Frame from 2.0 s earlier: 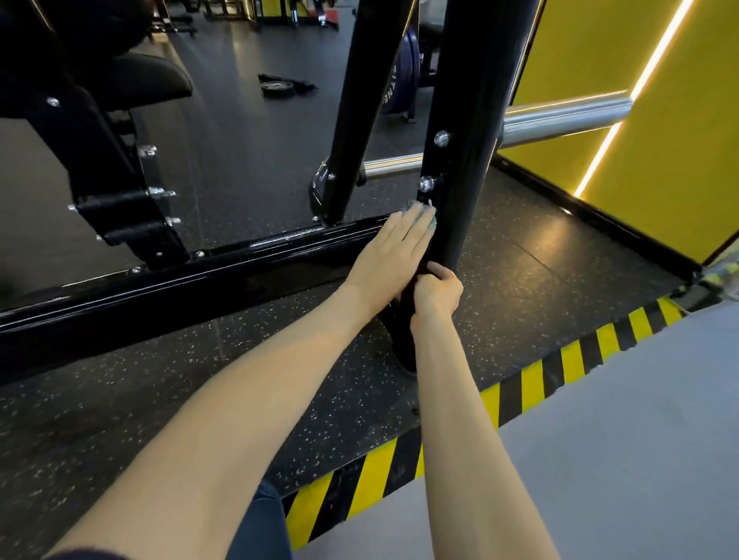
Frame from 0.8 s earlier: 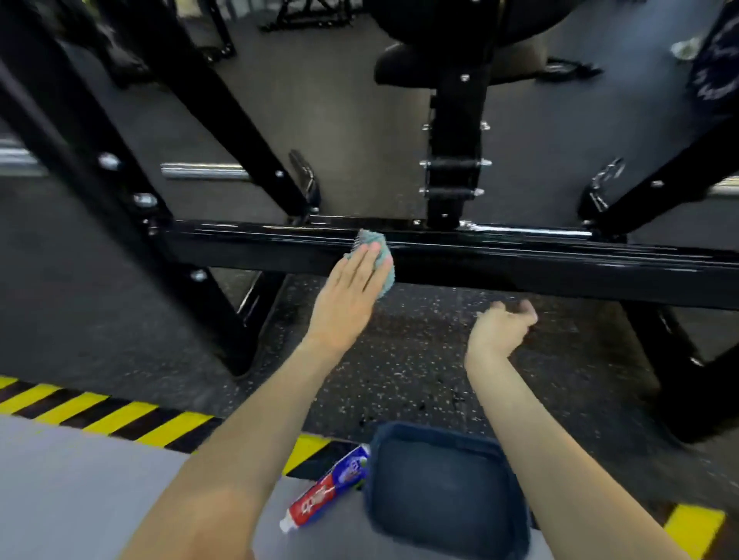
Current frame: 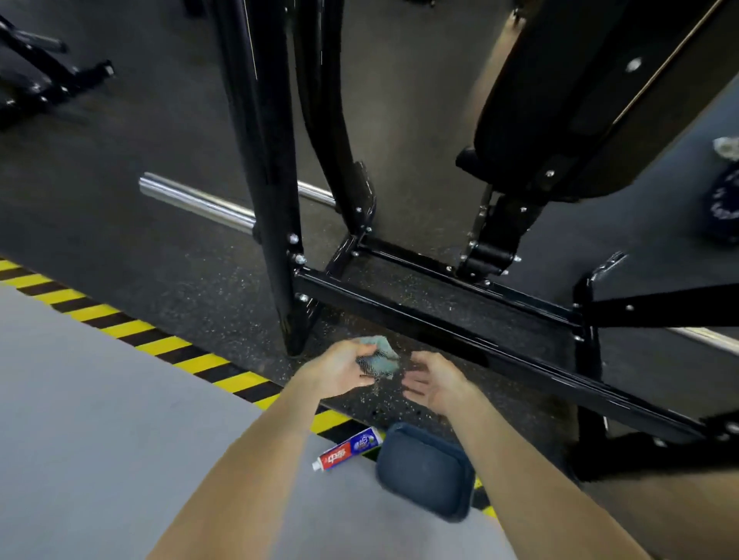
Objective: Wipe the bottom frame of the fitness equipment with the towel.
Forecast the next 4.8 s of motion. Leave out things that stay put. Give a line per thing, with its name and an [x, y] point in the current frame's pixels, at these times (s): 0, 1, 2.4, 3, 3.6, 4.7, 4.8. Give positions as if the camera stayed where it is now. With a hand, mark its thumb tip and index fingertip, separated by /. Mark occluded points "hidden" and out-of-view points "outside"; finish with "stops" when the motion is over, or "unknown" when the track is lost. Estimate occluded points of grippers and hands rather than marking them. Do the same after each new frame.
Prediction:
light blue towel: [379, 356] hidden hidden outside hidden hidden hidden

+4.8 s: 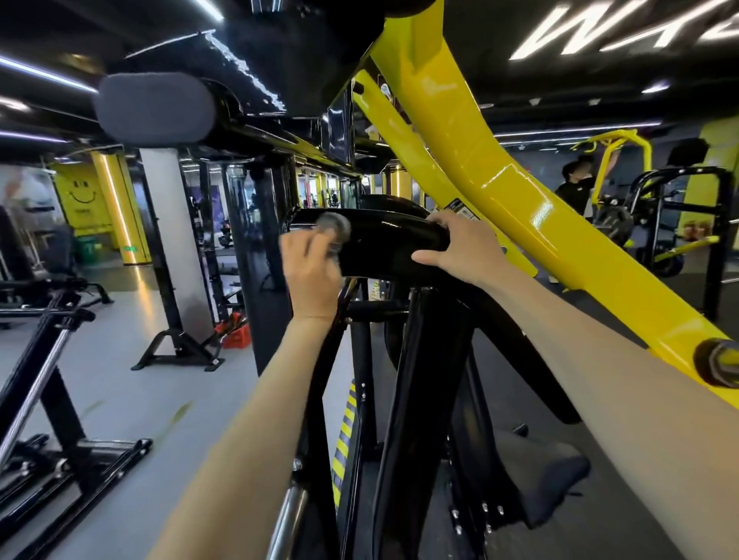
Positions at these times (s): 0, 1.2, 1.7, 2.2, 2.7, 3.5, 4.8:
light blue towel: [331, 229] [356, 220] [552, 344] [505, 291] [554, 343] [542, 331] [549, 341]
left hand: [323, 247]/[334, 234] [338, 225]/[351, 220] [536, 350]/[546, 355] [498, 293]/[499, 293] [546, 340]/[541, 344] [527, 323]/[532, 330] [531, 336]/[539, 329]
right hand: [410, 253]/[425, 219] [452, 231]/[466, 210] [569, 308]/[555, 301] [568, 325]/[553, 307] [574, 330]/[553, 304] [576, 333]/[552, 308] [597, 356]/[579, 328]

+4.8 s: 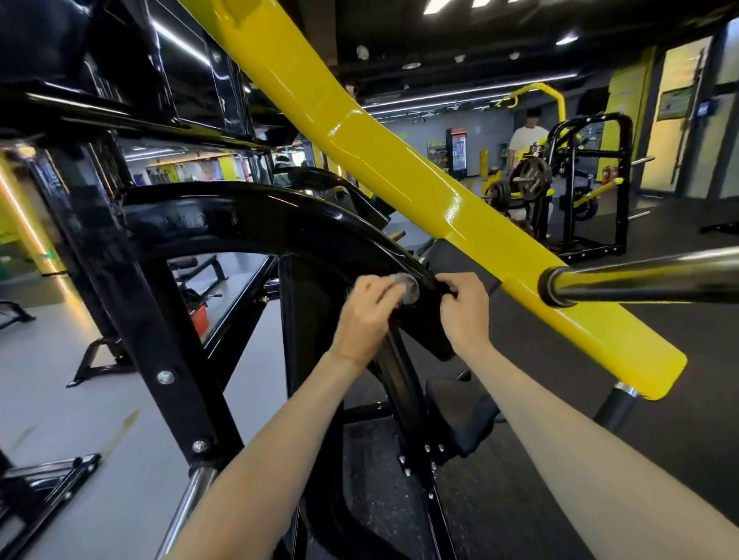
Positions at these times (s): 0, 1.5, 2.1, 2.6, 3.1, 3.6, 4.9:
light blue towel: [404, 289] hidden outside outside outside outside outside
left hand: [388, 286]/[396, 280] [401, 481]/[419, 440] outside outside outside outside outside
right hand: [453, 296]/[439, 273] [468, 442]/[451, 429] outside outside outside outside outside

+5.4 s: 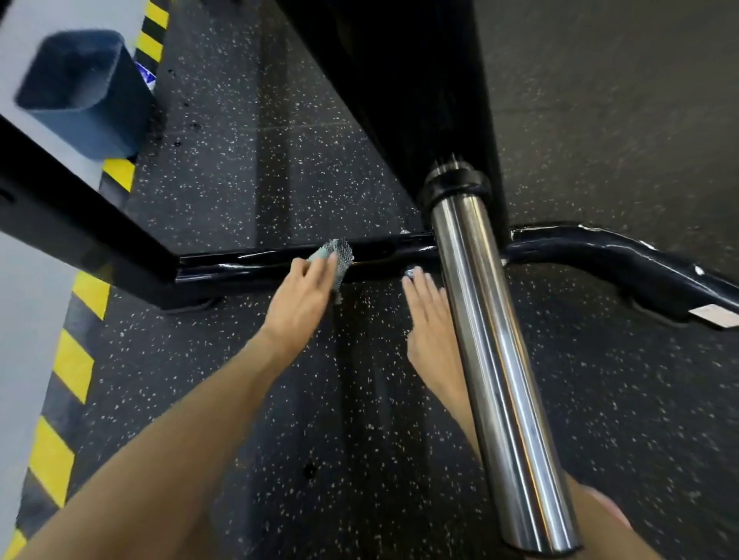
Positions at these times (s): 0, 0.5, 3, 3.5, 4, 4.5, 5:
light blue towel: [297, 254] [305, 252] [372, 249] [357, 251] [486, 313] [594, 240] [565, 228]

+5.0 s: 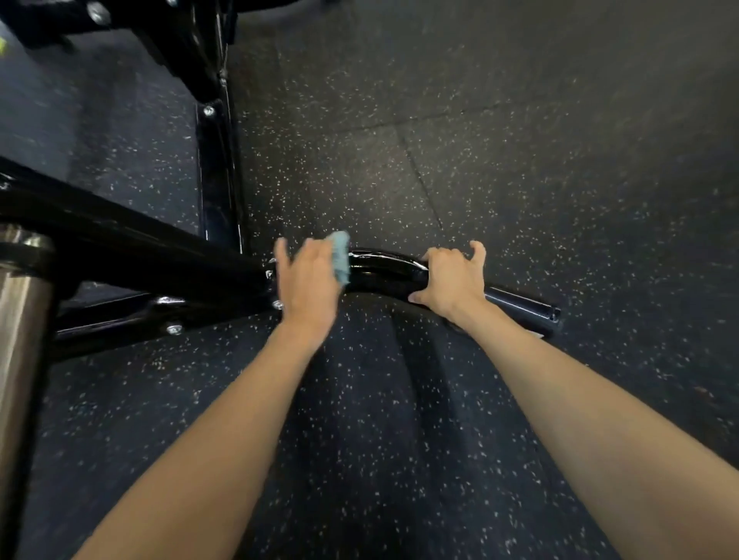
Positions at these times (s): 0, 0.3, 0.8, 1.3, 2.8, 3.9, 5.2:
light blue towel: [339, 257] [381, 260] [333, 255] [427, 268] [447, 262] [372, 245] [379, 244]
left hand: [329, 272]/[333, 245] [361, 280]/[368, 240] [318, 271]/[319, 228] [389, 301]/[414, 254] [433, 281]/[432, 256] [348, 273]/[353, 241] [368, 275]/[366, 244]
right hand: [407, 291]/[429, 265] [408, 292]/[427, 270] [420, 297]/[446, 244] [482, 317]/[509, 295] [483, 318]/[510, 292] [432, 305]/[460, 258] [417, 292]/[433, 260]

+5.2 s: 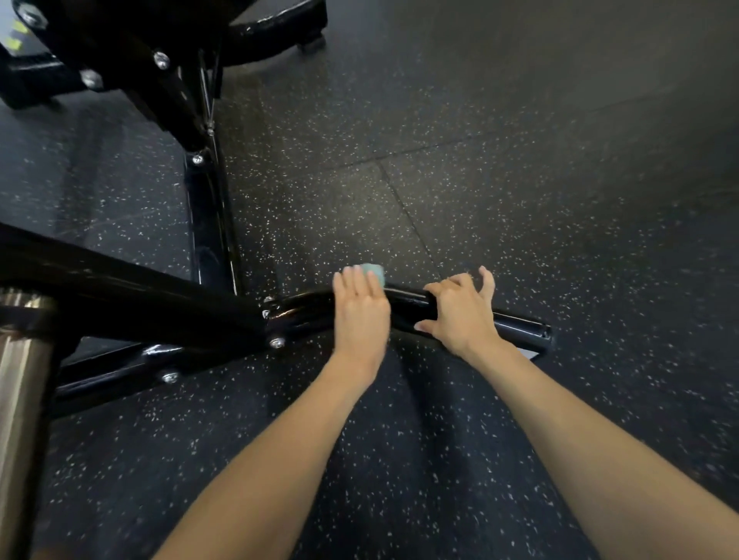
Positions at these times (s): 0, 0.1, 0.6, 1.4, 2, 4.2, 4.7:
light blue towel: [372, 276] [421, 283] [566, 322] [276, 285] [275, 284] hidden hidden
left hand: [364, 307]/[360, 277] [413, 317]/[411, 284] [536, 364]/[552, 337] [270, 310]/[260, 305] [270, 310]/[263, 304] unknown
right hand: [413, 320]/[426, 287] [425, 320]/[445, 271] [573, 359]/[584, 301] [309, 324]/[307, 285] [308, 316]/[308, 288] [212, 337]/[221, 271] [205, 331]/[230, 281]

